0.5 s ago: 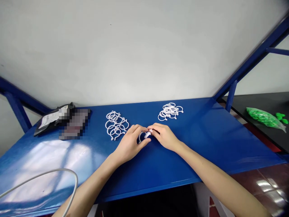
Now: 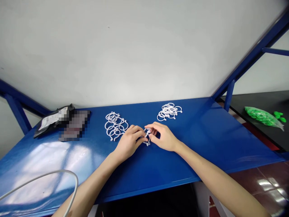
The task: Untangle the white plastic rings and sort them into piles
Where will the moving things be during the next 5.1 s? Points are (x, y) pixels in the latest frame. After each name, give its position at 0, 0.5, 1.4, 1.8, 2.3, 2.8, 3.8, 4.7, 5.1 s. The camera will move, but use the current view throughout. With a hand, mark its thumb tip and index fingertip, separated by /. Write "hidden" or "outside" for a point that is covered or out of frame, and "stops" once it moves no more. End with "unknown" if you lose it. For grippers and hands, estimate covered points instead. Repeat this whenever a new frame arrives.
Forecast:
white plastic ring: (147, 132) (148, 132) (149, 130) (172, 111) hidden hidden hidden hidden hidden
white plastic ring: (145, 139) (145, 139) (133, 126) (137, 129) (139, 131) (139, 131) (142, 131) (174, 113) hidden
white plastic ring: hidden hidden hidden hidden hidden hidden hidden (127, 127) (140, 133)
left hand: (147, 137)/(146, 139) (141, 135)/(144, 133) (130, 124)/(129, 125) (133, 127)/(133, 128) (135, 128)/(135, 130) (137, 128)/(134, 131) (140, 127)/(138, 126) (124, 124)/(124, 126) (136, 130)/(135, 132)
right hand: (149, 135)/(144, 129) (149, 130)/(147, 129) (153, 126)/(152, 129) (172, 107)/(171, 107) (172, 110)/(172, 108) (141, 144)/(141, 135) (149, 131)/(146, 132) (174, 111)/(175, 108) (146, 134)/(143, 129)

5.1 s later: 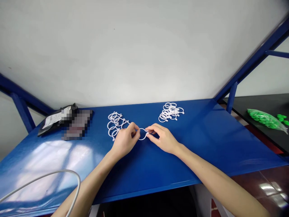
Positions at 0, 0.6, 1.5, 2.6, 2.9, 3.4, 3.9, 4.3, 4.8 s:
white plastic ring: (142, 134) (144, 136) (175, 114) hidden hidden hidden hidden hidden hidden
white plastic ring: (126, 125) (126, 125) (141, 133) (172, 112) (170, 113) hidden hidden hidden hidden
white plastic ring: hidden hidden (126, 125) (126, 125) (126, 125) (148, 127) (148, 131) (149, 134) (150, 133)
left hand: (138, 130)/(137, 132) (140, 133)/(139, 134) (138, 130)/(138, 131) (148, 119)/(148, 117) (131, 127)/(129, 127) (145, 130)/(145, 133) (146, 130)/(144, 129) (145, 134)/(149, 132) (145, 132)/(149, 130)
right hand: (148, 135)/(146, 130) (150, 135)/(145, 135) (176, 113)/(177, 110) (174, 110)/(171, 110) (174, 111)/(171, 110) (164, 118)/(162, 114) (150, 131)/(152, 129) (151, 132)/(152, 136) (150, 130)/(150, 129)

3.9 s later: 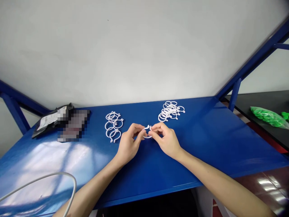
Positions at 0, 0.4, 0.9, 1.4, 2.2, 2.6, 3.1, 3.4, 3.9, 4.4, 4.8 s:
white plastic ring: (147, 133) (148, 136) (149, 135) (150, 137) (175, 113) hidden hidden hidden hidden hidden hidden
white plastic ring: hidden hidden hidden hidden (127, 122) (144, 136) (148, 134) (149, 135) stops
left hand: (145, 130)/(143, 130) (144, 135)/(148, 133) (145, 133)/(148, 131) (146, 135)/(149, 133) (129, 124)/(129, 127) (141, 128)/(142, 130) (146, 133)/(143, 134) (146, 135)/(147, 130) (147, 134)/(149, 131) (147, 136)/(149, 132) (147, 137)/(149, 133)
right hand: (149, 132)/(151, 130) (151, 133)/(151, 138) (150, 131)/(150, 130) (150, 133)/(150, 133) (174, 111)/(173, 108) (149, 132)/(145, 131) (149, 131)/(150, 127) (150, 131)/(149, 128) (151, 131)/(149, 131) (150, 132)/(150, 132) (150, 133)/(151, 133)

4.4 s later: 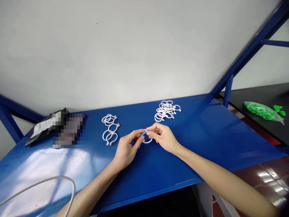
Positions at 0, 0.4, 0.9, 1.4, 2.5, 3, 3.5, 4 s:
white plastic ring: (147, 137) (147, 137) (146, 137) (164, 115) hidden hidden hidden hidden
white plastic ring: (113, 128) (113, 128) (113, 128) (116, 125) (145, 138) stops
left hand: (143, 137)/(146, 132) (144, 137)/(146, 133) (142, 135)/(144, 132) (118, 126)/(117, 129) (141, 135)/(142, 133) (141, 136)/(144, 133) (141, 139)/(145, 135) (143, 137)/(145, 133)
right hand: (146, 132)/(147, 132) (146, 134)/(148, 133) (145, 133)/(146, 131) (165, 113)/(164, 114) (146, 132)/(145, 130) (145, 132)/(145, 132) (146, 134)/(147, 134) (145, 132)/(145, 132)

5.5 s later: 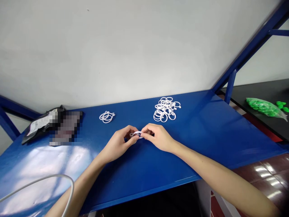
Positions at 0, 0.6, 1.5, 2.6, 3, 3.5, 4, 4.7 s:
white plastic ring: (138, 134) (143, 126) (143, 134) (143, 135) (144, 135) (145, 136) (171, 111) (172, 126)
white plastic ring: (135, 135) (125, 134) (121, 136) (121, 136) (121, 136) (121, 136) (125, 134) (141, 135)
left hand: (139, 135)/(138, 134) (134, 131)/(133, 126) (139, 136)/(141, 131) (139, 137)/(141, 133) (140, 137)/(142, 133) (141, 136)/(143, 130) (127, 138)/(125, 140) (136, 135)/(139, 130)
right hand: (141, 134)/(141, 136) (145, 124)/(147, 126) (144, 129)/(143, 128) (144, 132)/(142, 131) (143, 132)/(142, 131) (143, 130)/(142, 130) (167, 107)/(167, 108) (143, 131)/(143, 129)

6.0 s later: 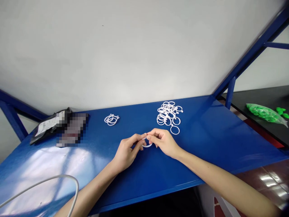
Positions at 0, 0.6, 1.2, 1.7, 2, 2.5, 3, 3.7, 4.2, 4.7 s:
white plastic ring: (147, 141) (154, 127) (168, 118) hidden hidden hidden hidden hidden hidden hidden
white plastic ring: hidden hidden (112, 120) (133, 128) (144, 137) (146, 139) (146, 141) (156, 127) (169, 116) hidden
white plastic ring: hidden hidden hidden (110, 123) (110, 123) (110, 123) (110, 123) (118, 124) (123, 124) (142, 135)
white plastic ring: hidden hidden hidden (107, 119) (107, 119) (107, 119) (107, 119) (107, 119) (124, 122) (138, 124)
left hand: (143, 141)/(147, 137) (132, 127)/(131, 118) (116, 123)/(116, 121) (131, 131)/(131, 133) (139, 133)/(139, 135) (142, 137)/(143, 133) (144, 139)/(145, 138) (125, 124)/(123, 120) (125, 127)/(124, 130) (139, 132)/(141, 132)
right hand: (146, 135)/(147, 140) (154, 124)/(152, 124) (165, 115)/(165, 116) (150, 131)/(148, 128) (146, 135)/(146, 137) (146, 133)/(145, 132) (146, 135)/(145, 136) (155, 124)/(154, 123) (167, 113)/(166, 112) (146, 134)/(146, 136)

